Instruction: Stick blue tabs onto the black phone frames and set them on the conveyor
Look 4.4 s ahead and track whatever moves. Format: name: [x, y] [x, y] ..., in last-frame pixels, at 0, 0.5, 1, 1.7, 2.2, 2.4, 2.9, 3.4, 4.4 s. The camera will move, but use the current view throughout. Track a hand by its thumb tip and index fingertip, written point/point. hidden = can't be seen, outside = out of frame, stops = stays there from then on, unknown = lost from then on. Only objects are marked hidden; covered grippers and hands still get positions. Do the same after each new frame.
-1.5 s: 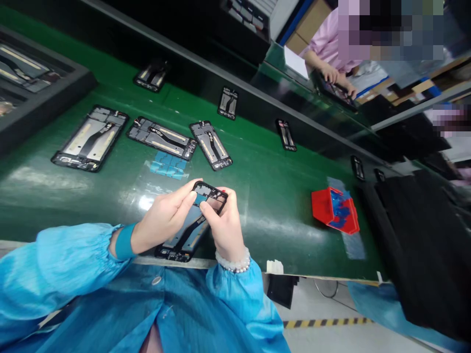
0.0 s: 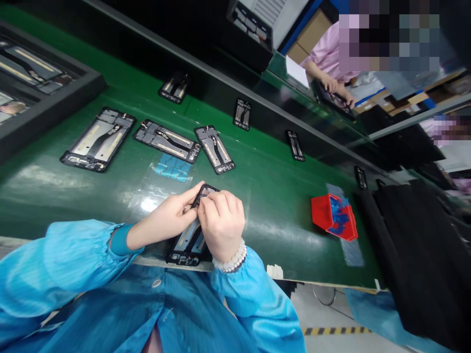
black phone frame: [194, 227] [195, 228] [199, 222] [205, 215] [194, 227] [197, 215] [254, 119] [247, 120] [247, 120]
black phone frame: [242, 114] [242, 114] [242, 114] [242, 114] [242, 114] [242, 114] [242, 114] [272, 112] [232, 202]
left hand: [199, 209]/[205, 182] [199, 209]/[203, 184] [203, 204]/[208, 184] [209, 195]/[208, 180] [207, 203]/[209, 189] [204, 192]/[205, 184] [198, 193]/[200, 176] [182, 171]/[186, 167] [175, 182]/[175, 176]
right hand: [202, 200]/[200, 203] [202, 202]/[199, 205] [243, 211]/[236, 210] [249, 207]/[242, 203] [206, 205]/[206, 209] [215, 221]/[217, 208] [257, 126]/[256, 129] [267, 132]/[277, 133] [176, 181]/[177, 179]

